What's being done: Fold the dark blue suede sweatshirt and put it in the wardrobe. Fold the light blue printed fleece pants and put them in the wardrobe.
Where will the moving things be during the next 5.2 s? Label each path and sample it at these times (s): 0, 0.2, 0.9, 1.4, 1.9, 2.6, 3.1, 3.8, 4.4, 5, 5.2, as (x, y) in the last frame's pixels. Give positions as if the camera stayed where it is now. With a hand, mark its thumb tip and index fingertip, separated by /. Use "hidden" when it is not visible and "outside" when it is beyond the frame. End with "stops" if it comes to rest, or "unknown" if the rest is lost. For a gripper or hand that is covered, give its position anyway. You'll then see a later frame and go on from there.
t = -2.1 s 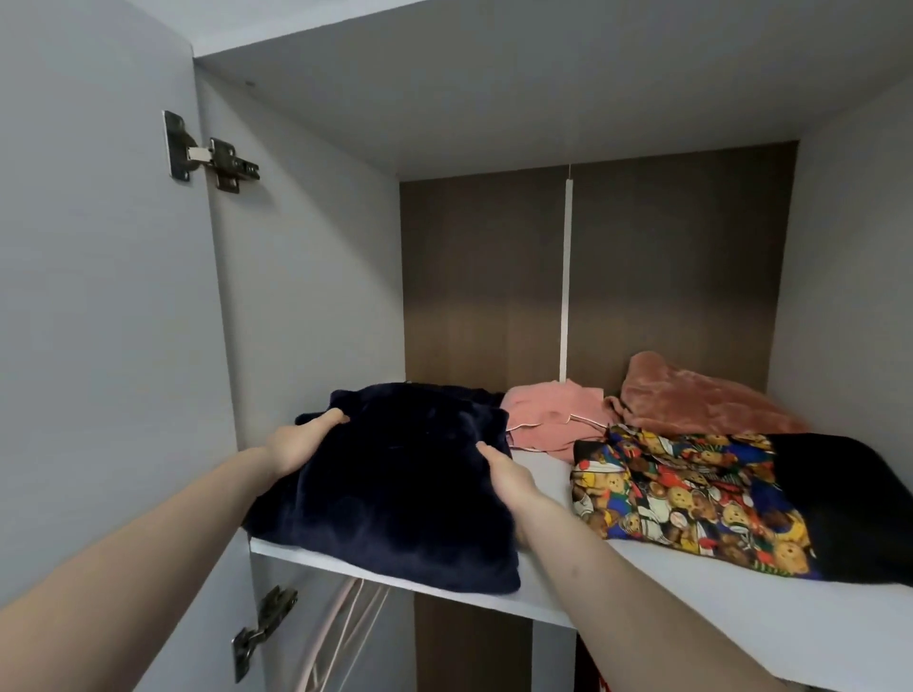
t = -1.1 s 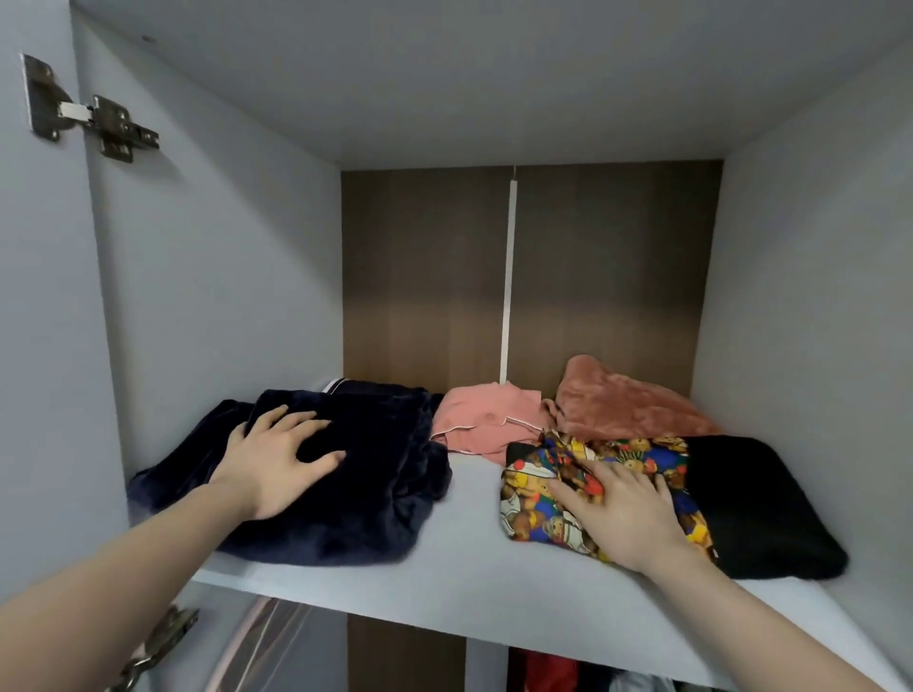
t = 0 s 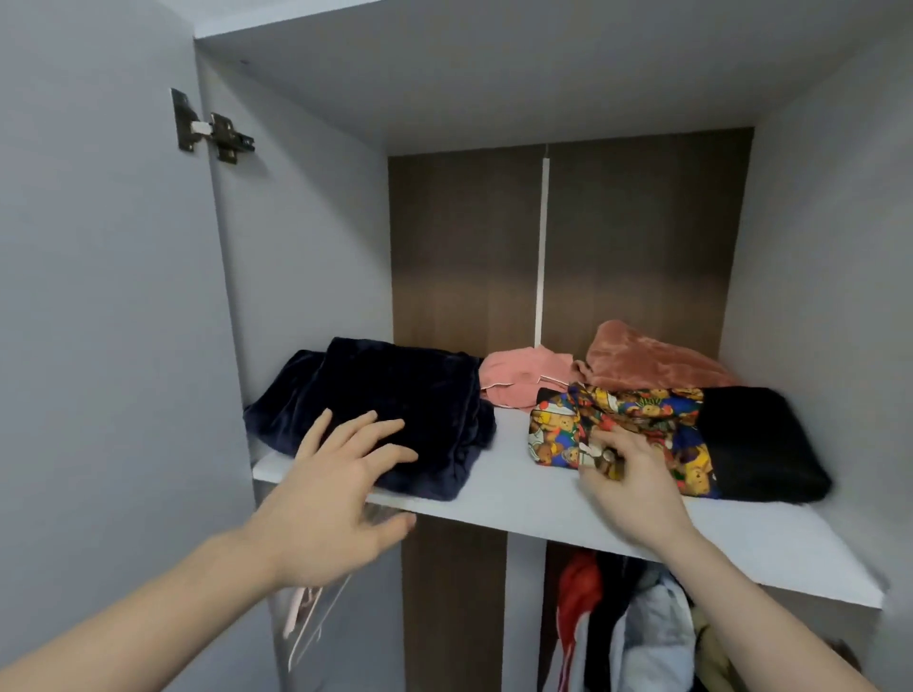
left hand: (415, 519)/(419, 455) (249, 670)/(269, 569) unknown
right hand: (579, 467)/(584, 436) (429, 552)/(423, 516) unknown

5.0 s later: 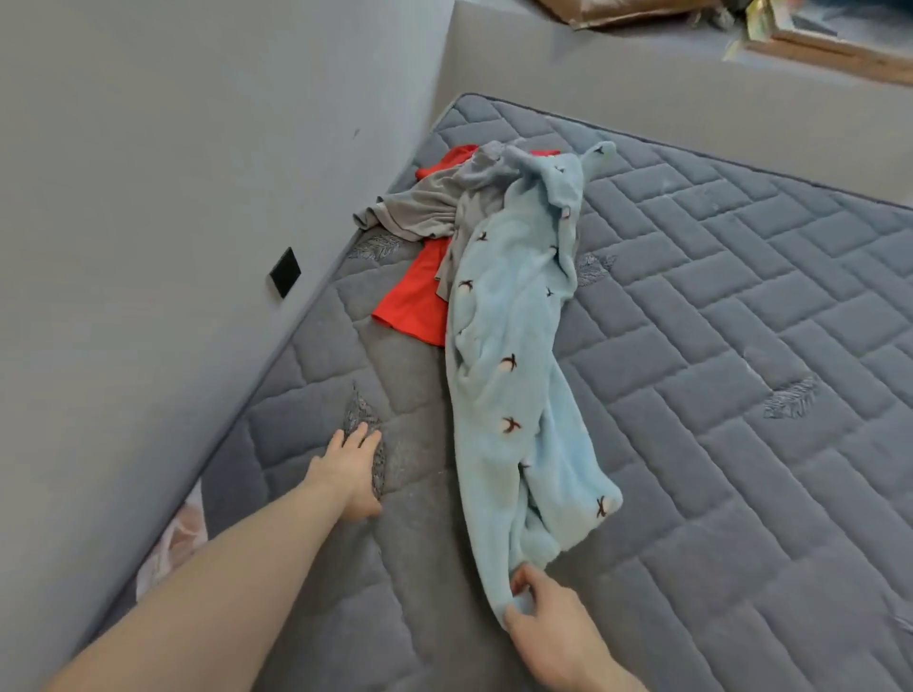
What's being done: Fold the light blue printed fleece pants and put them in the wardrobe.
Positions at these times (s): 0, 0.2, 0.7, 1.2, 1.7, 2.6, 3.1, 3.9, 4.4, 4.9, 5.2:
light blue printed fleece pants: (514, 364) (516, 357) (504, 350) (502, 347) (491, 411) hidden hidden outside hidden hidden hidden
red garment: (417, 297) (417, 297) (417, 297) (426, 272) (381, 388) hidden hidden hidden hidden hidden hidden
light grey shorts: (445, 207) (445, 207) (445, 207) (460, 206) (413, 276) outside stops
left hand: (388, 505)/(374, 427) (389, 475)/(386, 420) (437, 348)/(432, 297) (445, 314)/(444, 307) (399, 460)/(400, 455) unknown
right hand: (512, 606)/(517, 603) (579, 553)/(574, 535) (509, 493)/(537, 458) (514, 473)/(536, 436) (573, 555)/(591, 580) unknown

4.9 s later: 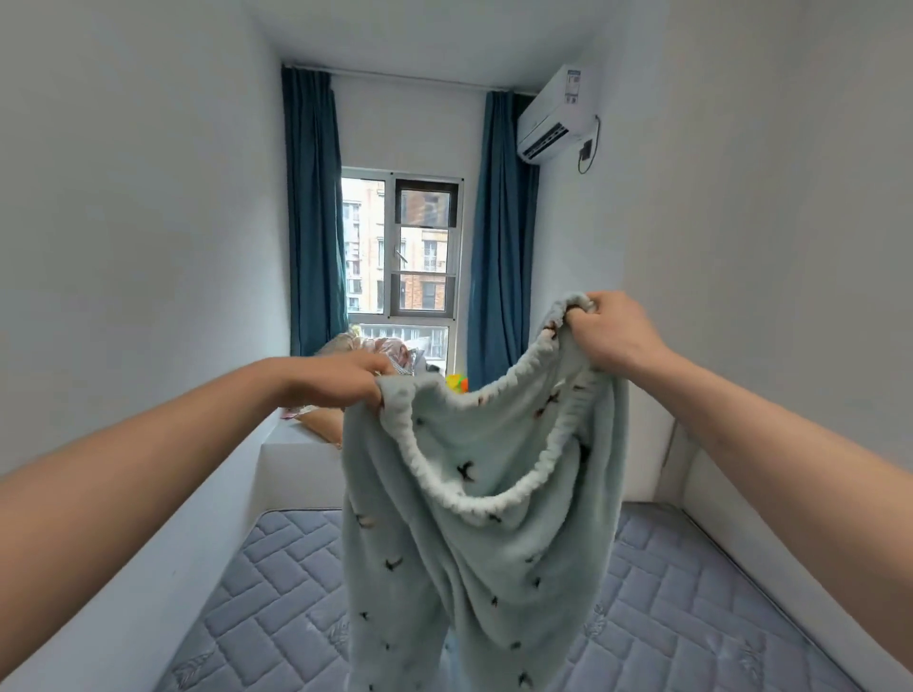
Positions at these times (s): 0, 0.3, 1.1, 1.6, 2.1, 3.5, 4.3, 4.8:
light blue printed fleece pants: (478, 549) (506, 583) (491, 673) (476, 652) (488, 445) outside outside outside
left hand: (382, 408)/(391, 399) (523, 479)/(496, 445) (321, 534)/(328, 542) (364, 508)/(376, 509) (386, 273)/(400, 272) outside outside outside
right hand: (579, 311)/(571, 330) (535, 348)/(531, 366) (654, 547)/(637, 549) (588, 492)/(580, 493) (598, 299)/(576, 285) outside outside outside

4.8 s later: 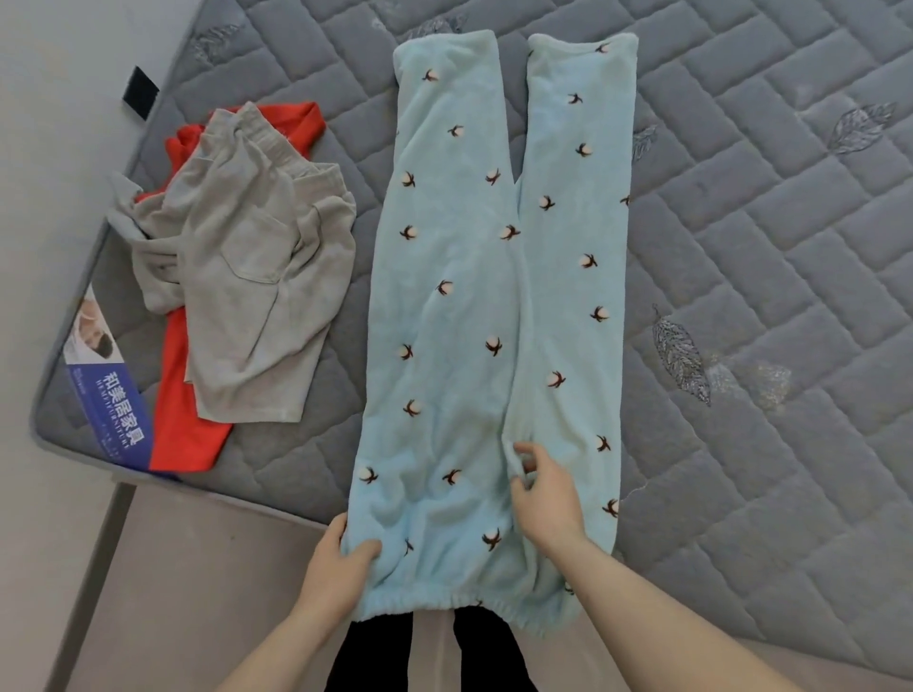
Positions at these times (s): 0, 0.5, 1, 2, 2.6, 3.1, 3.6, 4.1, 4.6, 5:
light blue printed fleece pants: (496, 342) (501, 341) (547, 339) (559, 327) (557, 302) (548, 256) (560, 250) (557, 271) (571, 271) (589, 287)
left hand: (374, 551)/(376, 527) (399, 532)/(400, 511) (612, 551)/(620, 507) (491, 377)/(482, 395) (466, 245)/(424, 218) (493, 243)/(409, 187) (499, 240)/(411, 182) (480, 263)/(452, 242) (520, 316)/(528, 284) (592, 350)/(591, 346)
right hand: (517, 475)/(514, 446) (506, 493)/(503, 458) (640, 545)/(618, 515) (623, 422)/(621, 434) (609, 314)/(626, 298) (537, 185)/(546, 179) (614, 200)/(642, 202) (603, 222)/(629, 210) (592, 278)/(610, 291) (597, 321)/(613, 321)

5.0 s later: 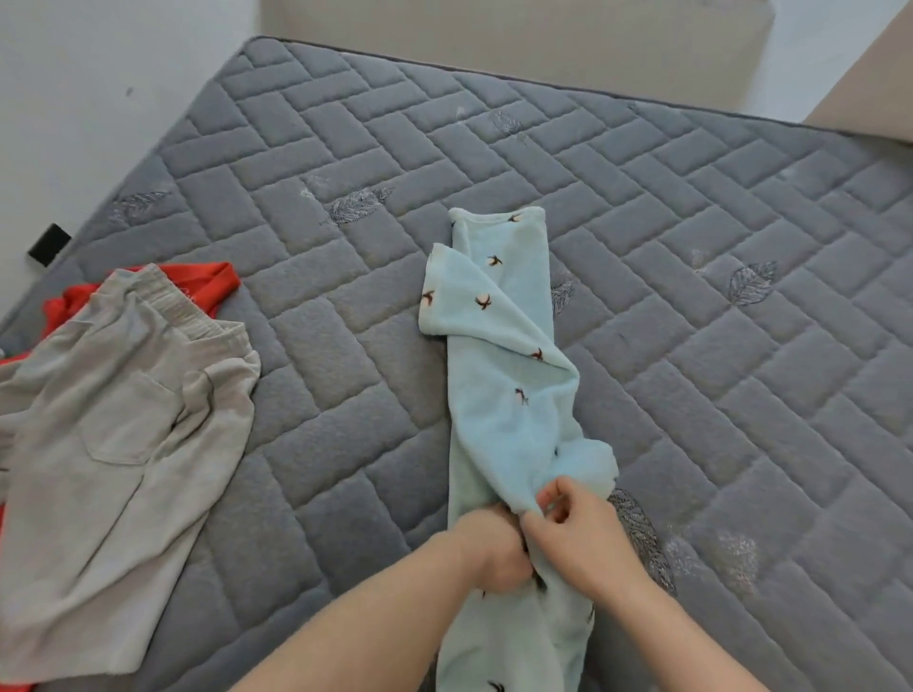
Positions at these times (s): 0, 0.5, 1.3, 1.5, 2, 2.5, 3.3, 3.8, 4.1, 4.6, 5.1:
light blue printed fleece pants: (514, 464) (513, 437) (488, 335) (497, 309) (502, 347) (507, 353) (504, 390) (512, 462) (514, 505) (510, 522) (520, 550)
left hand: (525, 544)/(526, 532) (399, 404)/(370, 348) (430, 374)/(356, 298) (431, 372)/(355, 299) (433, 372)/(356, 299) (434, 372)/(358, 298) (434, 378)/(361, 299) (417, 398)/(370, 359) (487, 528)/(463, 524) (419, 611)/(417, 624) (511, 559)/(491, 541)
right hand: (523, 515)/(542, 515) (476, 506)/(477, 509) (511, 238)/(504, 254) (525, 168)/(512, 185) (509, 235)/(533, 204) (493, 223)/(490, 225) (448, 408)/(454, 365) (453, 503)/(446, 456) (582, 580)/(587, 553) outside (548, 669)/(574, 649)

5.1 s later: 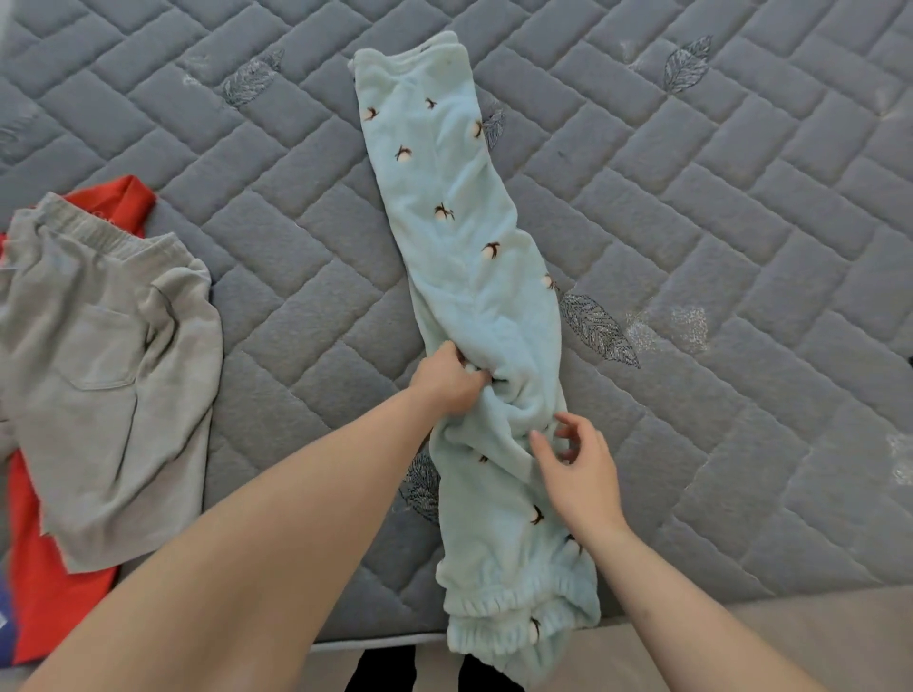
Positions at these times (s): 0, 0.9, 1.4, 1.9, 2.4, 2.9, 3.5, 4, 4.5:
light blue printed fleece pants: (492, 357) (487, 341) (468, 328) (471, 323) (472, 322) (467, 322) (425, 240) hidden hidden
left hand: (486, 366)/(468, 361) (511, 334)/(487, 348) (479, 359)/(457, 371) (424, 391)/(429, 354) (391, 385)/(391, 393) (447, 581)/(426, 500) (266, 472)/(294, 414) unknown
right hand: (532, 434)/(552, 417) (522, 390)/(522, 387) (488, 420)/(486, 398) (470, 352)/(500, 323) (572, 312)/(579, 322) (511, 599)/(521, 530) (603, 440)/(636, 440) unknown

